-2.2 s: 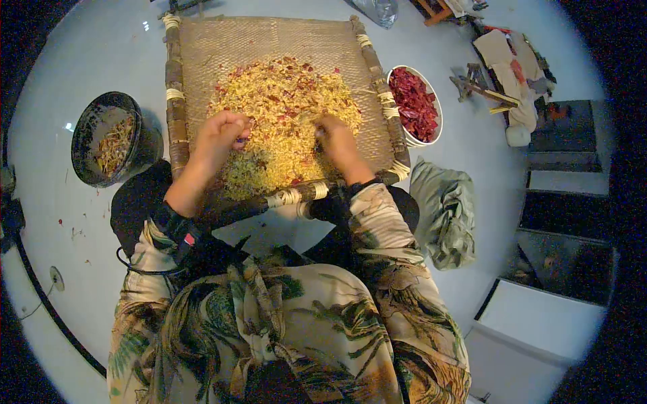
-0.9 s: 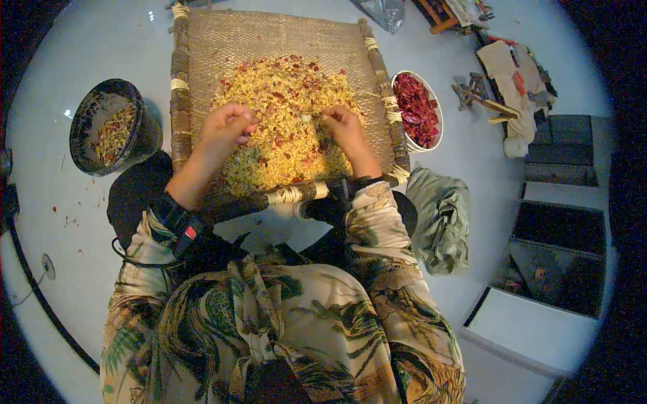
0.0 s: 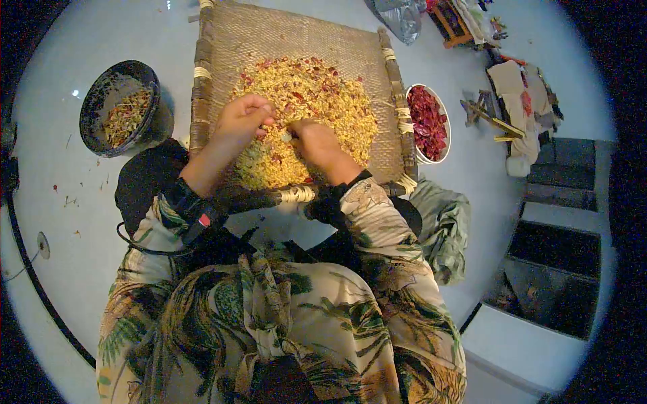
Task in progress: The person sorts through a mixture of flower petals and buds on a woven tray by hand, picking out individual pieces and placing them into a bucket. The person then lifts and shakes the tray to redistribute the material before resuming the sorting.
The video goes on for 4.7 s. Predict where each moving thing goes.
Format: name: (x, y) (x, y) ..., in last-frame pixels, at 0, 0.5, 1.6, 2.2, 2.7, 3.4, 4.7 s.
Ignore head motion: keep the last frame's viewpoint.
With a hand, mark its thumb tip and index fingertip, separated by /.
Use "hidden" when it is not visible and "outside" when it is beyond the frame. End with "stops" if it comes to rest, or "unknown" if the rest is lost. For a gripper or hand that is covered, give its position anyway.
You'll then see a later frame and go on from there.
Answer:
left hand: (269, 107)/(271, 108) (268, 103)/(281, 114) (268, 107)/(280, 120) (230, 83)/(247, 94) (115, 72)/(120, 73) (269, 78)/(276, 84) (236, 60)/(246, 65)
right hand: (295, 137)/(295, 131) (289, 114)/(289, 108) (312, 110)/(307, 120) (333, 122)/(326, 122) (355, 116)/(357, 116) (260, 126)/(261, 105) (282, 59)/(285, 59)

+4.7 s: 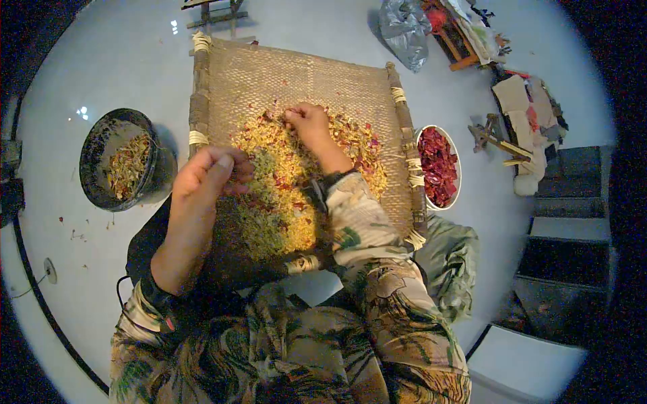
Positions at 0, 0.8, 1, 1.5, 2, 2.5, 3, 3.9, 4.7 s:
left hand: (227, 157)/(240, 157) (270, 168)/(274, 168) (298, 185)/(297, 172) (299, 190)/(301, 175) (297, 192)/(296, 178) (304, 209)/(303, 195) stops
right hand: (284, 115)/(288, 113) (344, 142)/(321, 138) (336, 152)/(317, 148) (320, 174)/(306, 168) (308, 191)/(303, 182) (455, 170)/(447, 160) (373, 139)/(380, 142) (365, 154)/(370, 155) (388, 165)/(383, 162)

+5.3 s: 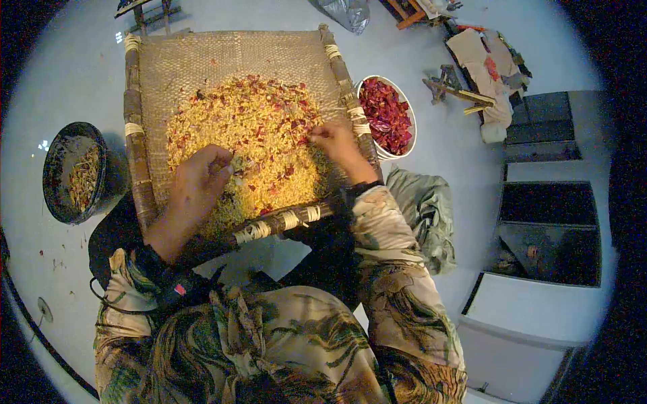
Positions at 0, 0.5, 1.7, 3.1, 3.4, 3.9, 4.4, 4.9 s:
left hand: (228, 170)/(226, 159) (226, 170)/(223, 160) (225, 167)/(222, 158) (224, 172)/(221, 161) (224, 174)/(220, 164) (229, 179)/(224, 170) stops
right hand: (314, 137)/(317, 133) (311, 139)/(317, 138) (292, 129)/(298, 121) (383, 111)/(380, 105) (345, 121)/(342, 119) (242, 144)/(262, 118) (223, 179)/(206, 154) (277, 122)/(288, 95)

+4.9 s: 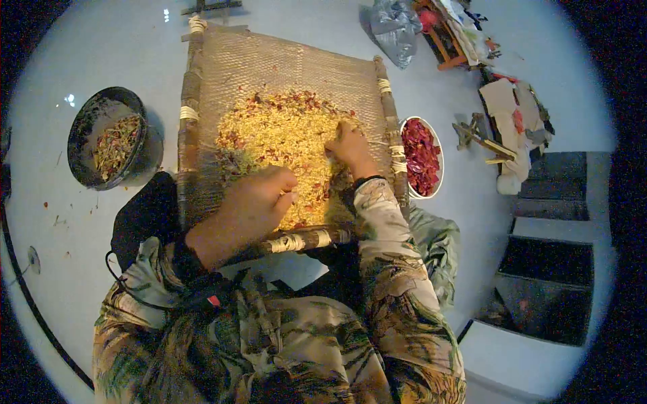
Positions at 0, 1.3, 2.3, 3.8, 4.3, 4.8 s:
left hand: (290, 195)/(289, 187) (247, 153)/(242, 144) (225, 138)/(219, 130) (197, 119)/(191, 111) (184, 137)/(166, 125) (198, 143)/(183, 135)
right hand: (326, 144)/(341, 120) (315, 175)/(332, 153) (295, 128)/(299, 115) (326, 158)/(323, 152) (404, 174)/(409, 170) (394, 180)/(404, 176)

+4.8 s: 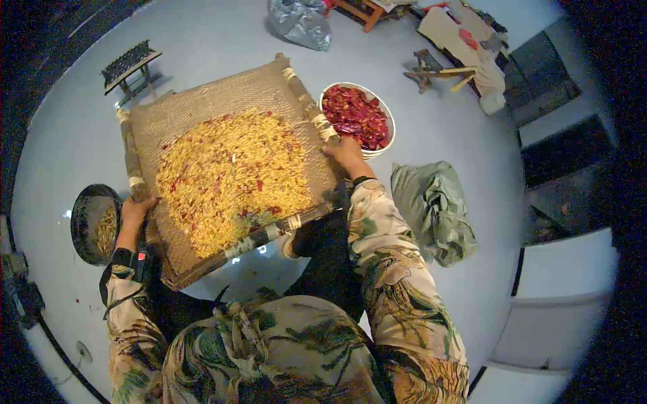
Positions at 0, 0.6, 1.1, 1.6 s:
woven tray with wooden frame: (231, 168) (216, 149) (218, 151) (231, 152)
pile of yellow and red dried plant mixture: (233, 179) (227, 165) (217, 173) (226, 176)
left hand: (151, 198)/(141, 198) (132, 194)/(122, 191) (138, 191)/(130, 186) (149, 191)/(139, 185)
right hand: (326, 149)/(338, 140) (316, 135)/(327, 131) (321, 135)/(330, 130) (330, 130)/(337, 125)

